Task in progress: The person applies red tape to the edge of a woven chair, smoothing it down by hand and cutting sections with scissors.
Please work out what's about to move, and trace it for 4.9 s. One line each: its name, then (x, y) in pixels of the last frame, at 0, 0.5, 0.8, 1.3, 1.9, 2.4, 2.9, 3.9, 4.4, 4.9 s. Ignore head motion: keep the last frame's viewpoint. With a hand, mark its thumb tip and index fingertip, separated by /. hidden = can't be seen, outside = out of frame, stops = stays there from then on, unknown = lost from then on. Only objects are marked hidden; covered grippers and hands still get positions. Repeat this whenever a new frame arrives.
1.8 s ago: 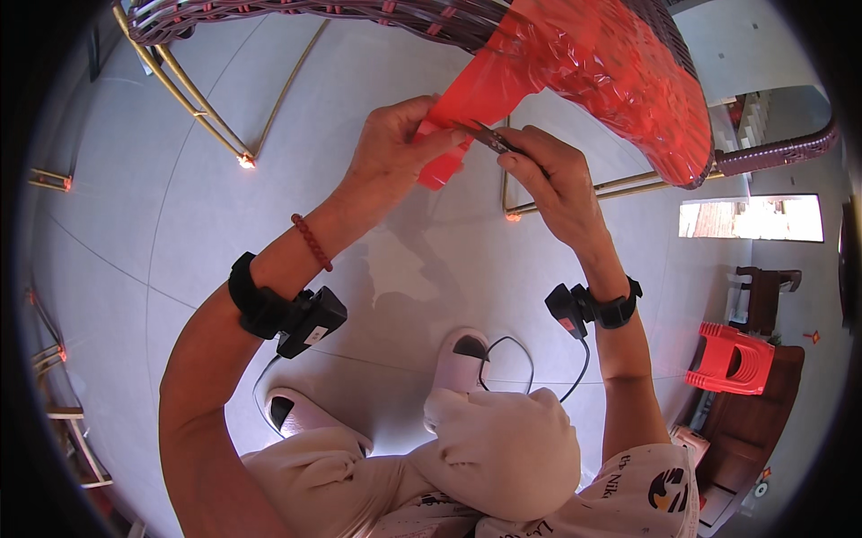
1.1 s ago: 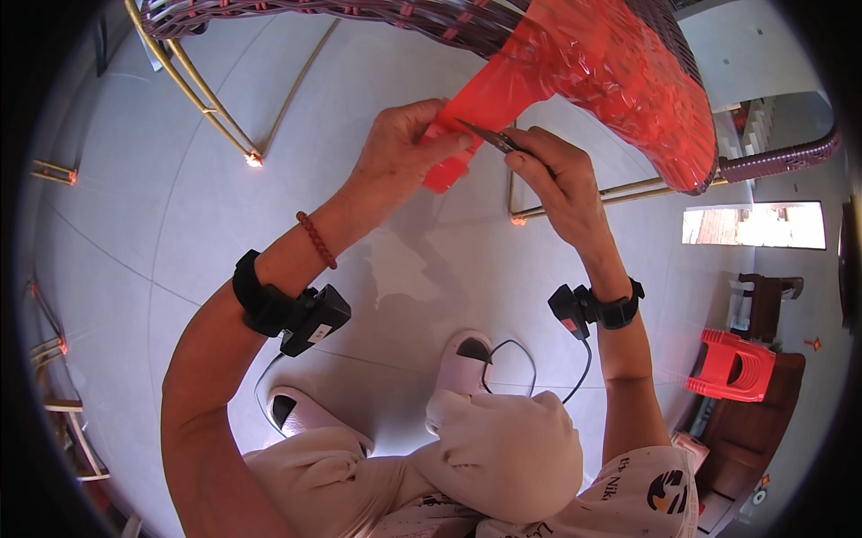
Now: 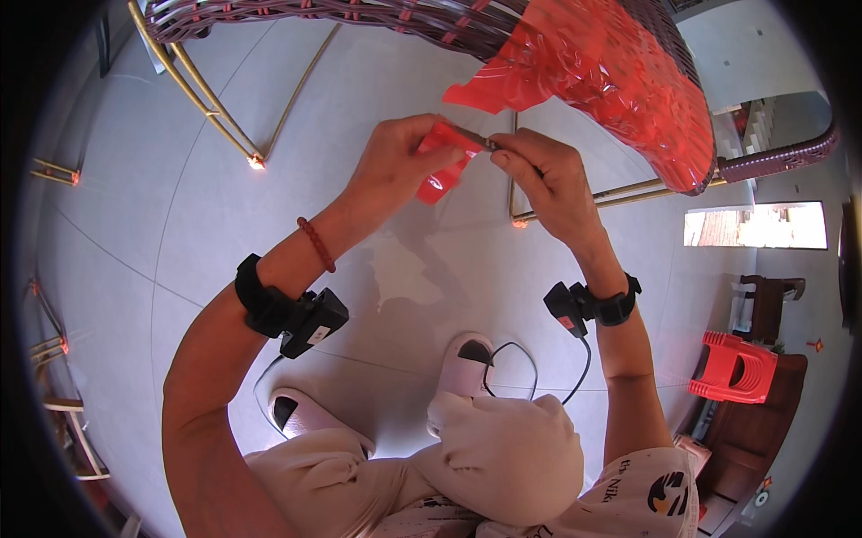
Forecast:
red tape roll: (440, 164) (321, 146) (322, 129) (330, 134) (338, 139) (343, 147) (357, 141) (361, 147) (358, 155) (355, 160)
small metal snip scissors: (482, 143) (457, 326) stops
left hand: (459, 153)/(466, 146) (331, 121)/(328, 119) (331, 103)/(329, 101) (338, 107)/(335, 106) (348, 113)/(347, 112) (351, 122)/(349, 121) (368, 118)/(362, 113) (370, 124)/(366, 118) (373, 134)/(372, 128) (365, 140)/(367, 134)
right hand: (498, 158)/(497, 150) (470, 282)/(465, 256) (484, 152)/(496, 70) (485, 119)/(484, 94) (507, 64)/(511, 60) (526, 71)/(537, 55) (533, 51)/(542, 26) (525, 71)/(508, 45) (532, 97)/(525, 65) (525, 109)/(535, 74)

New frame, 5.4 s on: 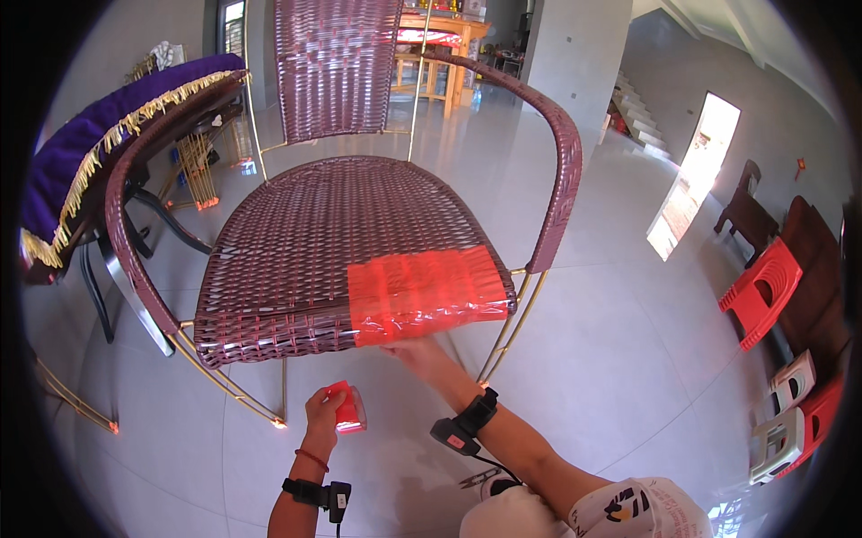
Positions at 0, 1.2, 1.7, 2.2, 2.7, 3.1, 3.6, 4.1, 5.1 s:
red tape roll: (346, 408) (344, 408) (350, 407) (347, 409) (355, 408) (359, 405) (354, 406) (386, 405) (413, 414)
left hand: (342, 392)/(340, 387) (342, 394)/(340, 386) (348, 392)/(347, 386) (346, 396)/(347, 391) (355, 395)/(356, 389) (360, 391)/(361, 386) (353, 390)/(354, 384) (390, 390)/(395, 386) (424, 407)/(422, 385)
right hand: (382, 339)/(384, 325) (416, 375)/(408, 359) (507, 299)/(538, 272) (527, 258)/(547, 241) (458, 298)/(454, 253) (383, 313)/(400, 262) (370, 290)/(398, 246) (426, 375)/(419, 362) (425, 393)/(419, 387)

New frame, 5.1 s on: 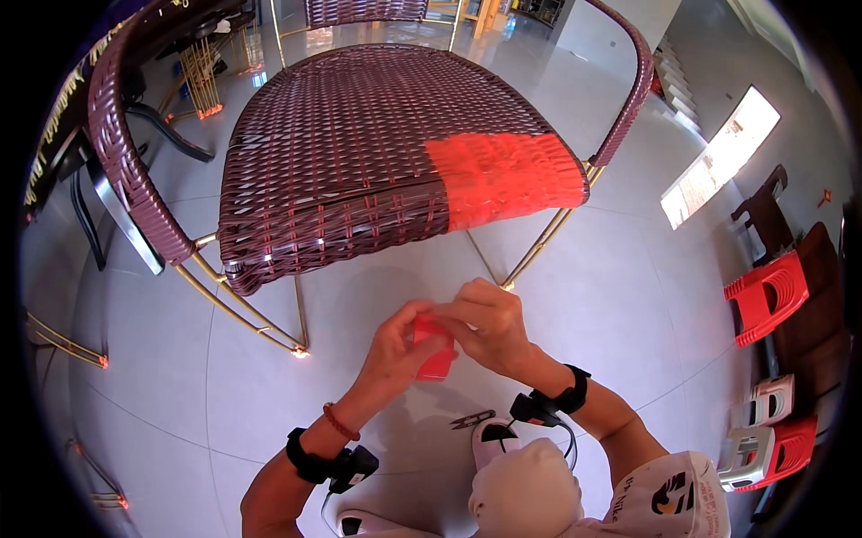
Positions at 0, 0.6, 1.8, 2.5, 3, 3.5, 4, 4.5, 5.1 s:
red tape roll: (432, 346) (446, 333) (431, 335) (471, 330) (454, 336) (456, 332) (452, 323) (437, 307) (438, 311)
left hand: (446, 338)/(445, 312) (453, 329)/(431, 288) (450, 332)/(448, 324) (496, 338)/(496, 335) (469, 322)/(469, 328) (476, 321)/(479, 329) (473, 313)/(474, 321) (461, 298)/(460, 303) (454, 325)/(434, 308)
right hand: (449, 321)/(443, 314) (473, 308)/(468, 304) (475, 206)/(463, 193) (443, 125)/(437, 118) (464, 130)/(457, 122) (435, 123)/(428, 116) (429, 141)/(424, 135) (425, 148)/(428, 119) (439, 257)/(413, 164)

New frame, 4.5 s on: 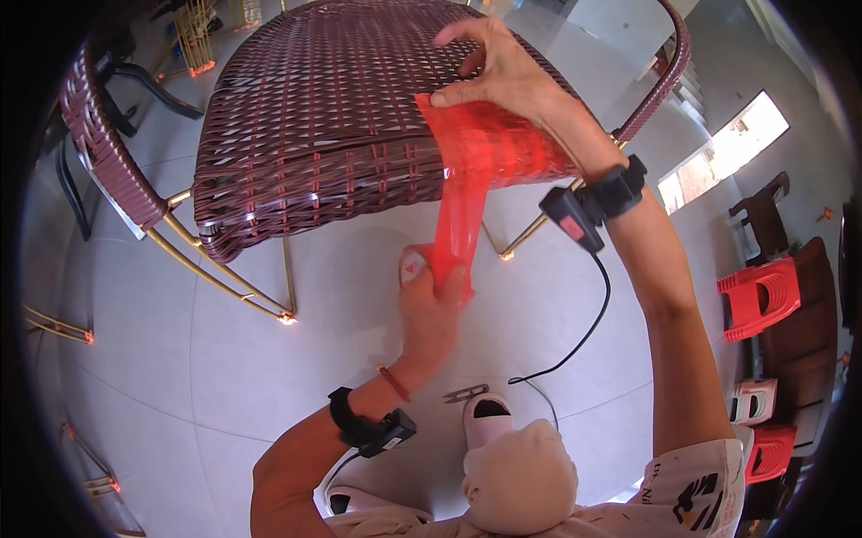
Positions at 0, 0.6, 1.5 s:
left hand: (461, 266)/(458, 271) (452, 295)/(430, 276) (473, 249)/(431, 162)
right hand: (433, 99)/(437, 69) (445, 219)/(420, 113) (458, 224)/(453, 157)

